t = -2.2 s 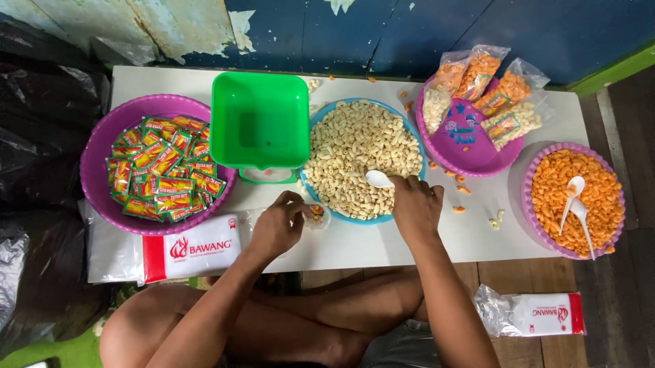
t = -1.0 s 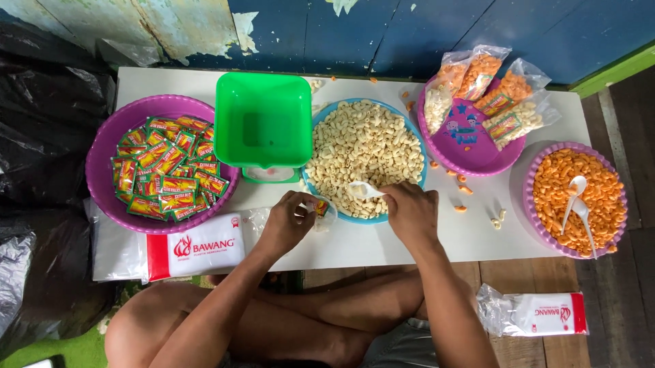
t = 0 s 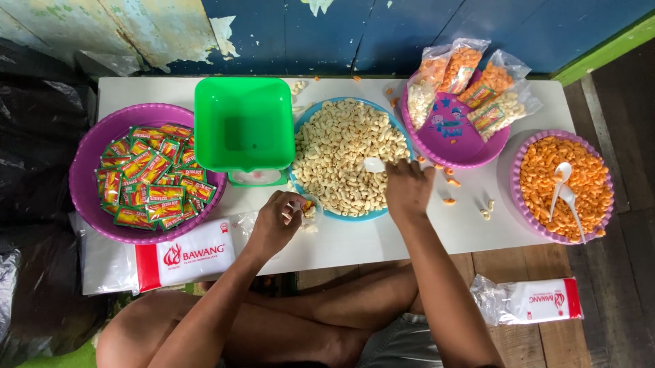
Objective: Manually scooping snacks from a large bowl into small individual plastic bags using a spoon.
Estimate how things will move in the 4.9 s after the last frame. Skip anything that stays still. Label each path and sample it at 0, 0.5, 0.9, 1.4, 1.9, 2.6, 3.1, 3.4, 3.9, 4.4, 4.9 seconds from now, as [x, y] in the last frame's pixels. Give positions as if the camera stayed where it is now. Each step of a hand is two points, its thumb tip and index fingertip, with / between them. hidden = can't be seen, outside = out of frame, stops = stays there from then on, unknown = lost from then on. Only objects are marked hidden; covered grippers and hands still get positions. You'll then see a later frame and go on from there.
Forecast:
white plastic spoon: [378, 166] [378, 169] [341, 188] [297, 201] [365, 178] [373, 181] [372, 183] [371, 183] [367, 184] [373, 181] [380, 178]
left hand: [298, 214]/[303, 202] [298, 213]/[303, 201] [299, 213]/[304, 197] [289, 211]/[287, 194] [289, 208]/[290, 202] stops
right hand: [393, 170]/[389, 170] [396, 176]/[389, 172] [363, 193]/[355, 196] [320, 220]/[310, 213] [391, 183]/[377, 179] [389, 185]/[381, 183] [389, 187]/[380, 184] [387, 186]/[380, 184] [386, 187]/[379, 185] [326, 218]/[315, 214] [405, 189]/[393, 185]

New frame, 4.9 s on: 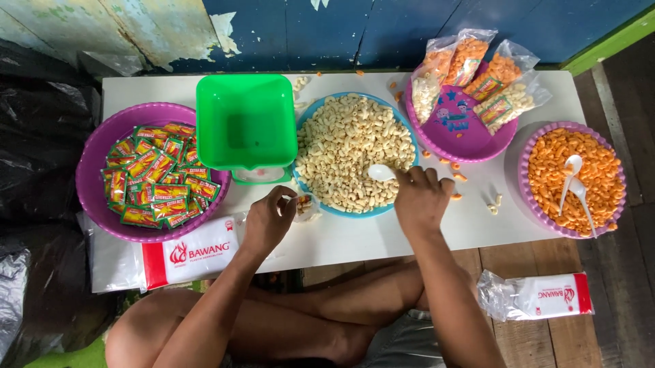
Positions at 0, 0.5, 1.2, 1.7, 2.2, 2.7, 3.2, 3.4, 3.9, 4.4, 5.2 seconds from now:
white plastic spoon: [385, 174] [376, 178] [329, 195] [321, 193] [366, 180] [376, 176] [311, 195] [340, 174] [376, 180] stops
small clear plastic snack bag: [305, 208] [307, 208] [306, 209] [302, 206] [303, 206] [304, 206] [302, 206] [302, 202] [298, 214] [306, 228] [306, 213]
left hand: [292, 204]/[294, 197] [293, 202]/[294, 196] [292, 204]/[294, 196] [287, 203]/[291, 195] [287, 202]/[291, 194] [288, 203]/[292, 195] [289, 201]/[292, 194] [288, 200]/[291, 193] [280, 208]/[286, 201] [290, 220]/[291, 215] [313, 230]/[309, 175]
right hand: [410, 185]/[398, 180] [392, 181]/[383, 180] [351, 193]/[336, 193] [354, 204]/[335, 196] [376, 183]/[367, 180] [393, 179]/[384, 178] [335, 201]/[320, 197] [371, 181]/[355, 174] [314, 215]/[315, 216] [324, 227]/[330, 228] [311, 214]/[323, 212]

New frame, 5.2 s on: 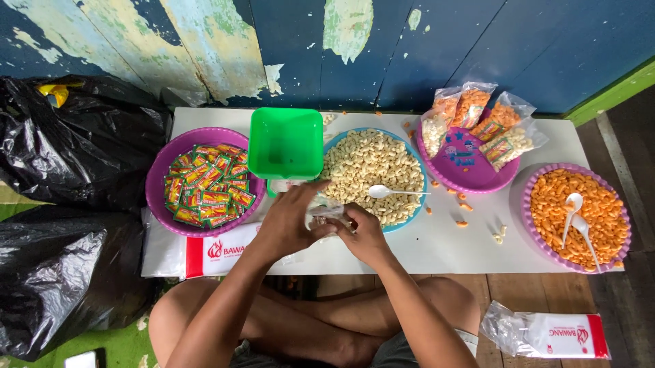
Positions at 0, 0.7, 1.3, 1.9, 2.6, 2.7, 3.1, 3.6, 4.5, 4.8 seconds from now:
small clear plastic snack bag: [324, 218] [326, 212] [319, 219] [320, 222] [312, 181] [300, 167] [289, 135] stops
left hand: [330, 231]/[330, 184] [308, 188]/[315, 184] [309, 213]/[309, 210] [304, 216]/[306, 210] [269, 174]/[279, 176] [280, 171]/[278, 157] [274, 120]/[280, 109] [257, 137]/[258, 123] [265, 200]/[267, 196] [264, 201]/[267, 196]
right hand: [329, 222]/[339, 222] [335, 220]/[340, 214] [325, 215]/[332, 208] [339, 222]/[337, 218] [325, 169]/[328, 171] [321, 152]/[325, 151] [312, 118]/[309, 101] [328, 145]/[324, 139] [326, 245]/[323, 248] [327, 247]/[323, 249]

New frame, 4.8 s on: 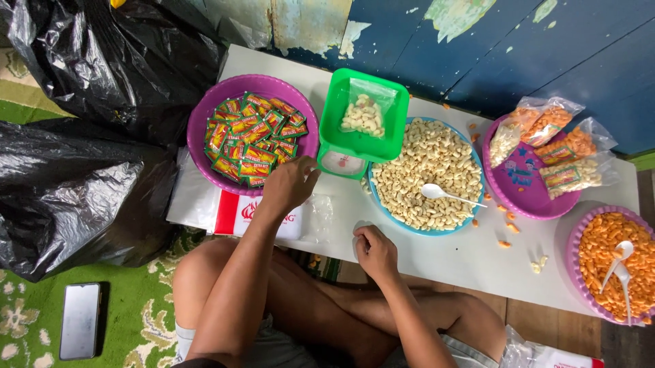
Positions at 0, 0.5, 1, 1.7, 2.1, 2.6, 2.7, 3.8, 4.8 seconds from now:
small clear plastic snack bag: [365, 110] [365, 110] [367, 115] [408, 176] [370, 229] [379, 221] [380, 217] [380, 214] [378, 211]
left hand: [314, 173]/[315, 168] [329, 108]/[334, 100] [347, 90]/[353, 93] [405, 166]/[402, 163] [363, 217]/[355, 212] [370, 210]/[377, 200] [370, 208]/[377, 199] [374, 204]/[376, 197] [371, 203]/[373, 195]
right hand: [362, 235]/[356, 236] [412, 134]/[405, 126] [391, 100]/[394, 98] [434, 164]/[436, 172] [381, 231]/[383, 207] [378, 232]/[389, 198] [390, 215]/[393, 199] [457, 208]/[451, 202] [440, 210]/[435, 204]

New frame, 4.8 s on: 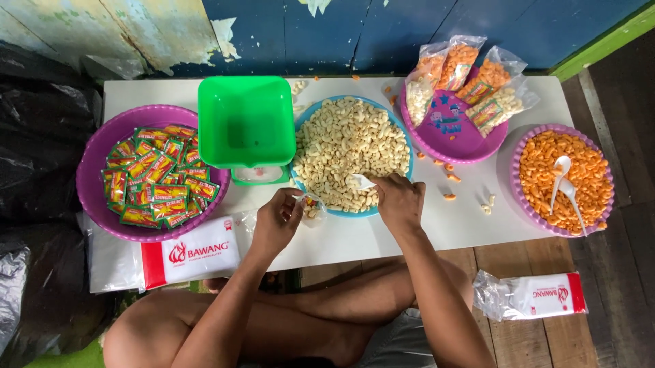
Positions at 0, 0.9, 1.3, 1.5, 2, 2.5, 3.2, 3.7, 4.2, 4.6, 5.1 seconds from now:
white plastic spoon: [365, 182] [326, 202] [373, 185] [376, 197] [359, 188] [360, 185] [361, 182] [333, 193] [369, 101] [370, 151] [375, 164]
right hand: [379, 186]/[373, 182] [352, 207]/[344, 205] [401, 192]/[385, 188] [399, 202]/[387, 200] [377, 191]/[370, 192] [374, 189]/[370, 187] [379, 186]/[375, 183] [361, 198]/[353, 189] [393, 113]/[378, 101] [398, 165]/[383, 153] [395, 177]/[385, 171]

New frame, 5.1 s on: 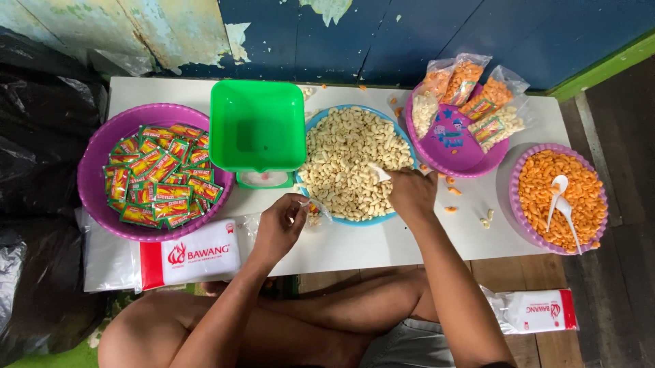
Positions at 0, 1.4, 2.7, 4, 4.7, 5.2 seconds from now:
white plastic spoon: [381, 174] [384, 184] [315, 206] hidden [398, 169] [369, 188]
right hand: [397, 186]/[387, 180] [403, 196]/[394, 194] [337, 219]/[325, 207] [308, 213]/[316, 211] [380, 178]/[378, 175] [391, 195]/[380, 189]

